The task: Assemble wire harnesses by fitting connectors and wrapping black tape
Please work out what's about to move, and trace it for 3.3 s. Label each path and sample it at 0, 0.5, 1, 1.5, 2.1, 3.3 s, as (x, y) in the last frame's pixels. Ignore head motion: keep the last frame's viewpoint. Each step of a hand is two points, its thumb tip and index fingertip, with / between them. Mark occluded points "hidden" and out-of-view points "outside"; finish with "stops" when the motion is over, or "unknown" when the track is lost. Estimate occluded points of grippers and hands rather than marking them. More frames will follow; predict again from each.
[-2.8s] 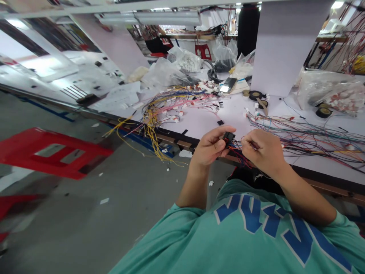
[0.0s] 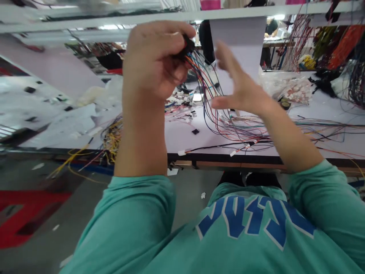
multicolored wire harness with black connector: (208, 103) (215, 88) (225, 89) (250, 84) (287, 90) (220, 124)
left hand: (171, 41)/(190, 35) (145, 52)/(162, 47) (143, 65)/(171, 76) (253, 132)/(247, 137) unknown
right hand: (207, 103)/(205, 66) (215, 98)/(220, 105) (229, 104)/(236, 109) (247, 89)/(247, 99) (280, 87)/(273, 95) (239, 135)/(241, 138)

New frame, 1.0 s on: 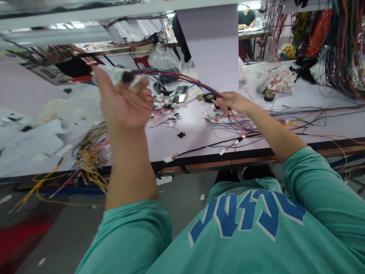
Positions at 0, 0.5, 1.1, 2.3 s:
multicolored wire harness with black connector: (202, 85) (229, 78) (267, 80) (203, 123)
left hand: (98, 66)/(136, 77) (240, 127)/(235, 133) unknown
right hand: (210, 101)/(218, 105) (226, 83)/(229, 94) (260, 78)/(255, 87) (225, 132)/(229, 135)

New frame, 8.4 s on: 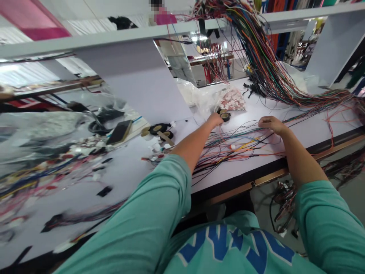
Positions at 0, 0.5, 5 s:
left hand: (225, 123)/(223, 120) (189, 145)/(191, 142) (164, 139)/(165, 143)
right hand: (258, 127)/(258, 128) (252, 132)/(250, 133) unknown

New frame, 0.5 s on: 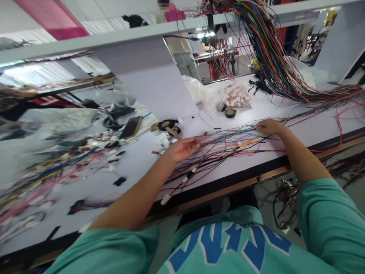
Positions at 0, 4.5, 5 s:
left hand: (195, 139)/(198, 137) (172, 134)/(172, 137) (170, 140)/(170, 140)

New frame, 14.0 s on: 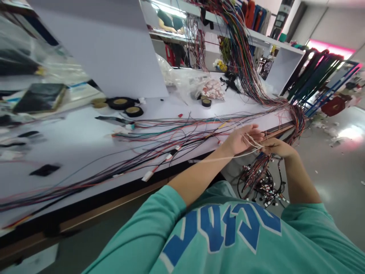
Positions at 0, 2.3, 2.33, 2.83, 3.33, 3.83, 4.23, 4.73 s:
bunch of thin white wires: (251, 144) (194, 141) (195, 140) (199, 142) (216, 164) (228, 161) (229, 165) (229, 159)
right hand: (262, 151)/(257, 155) (256, 126)/(257, 130) (256, 126)/(258, 130) (255, 129)/(259, 129) (252, 131)/(256, 131) (255, 131)/(256, 132) (252, 130)/(249, 130) (251, 126)/(244, 129)

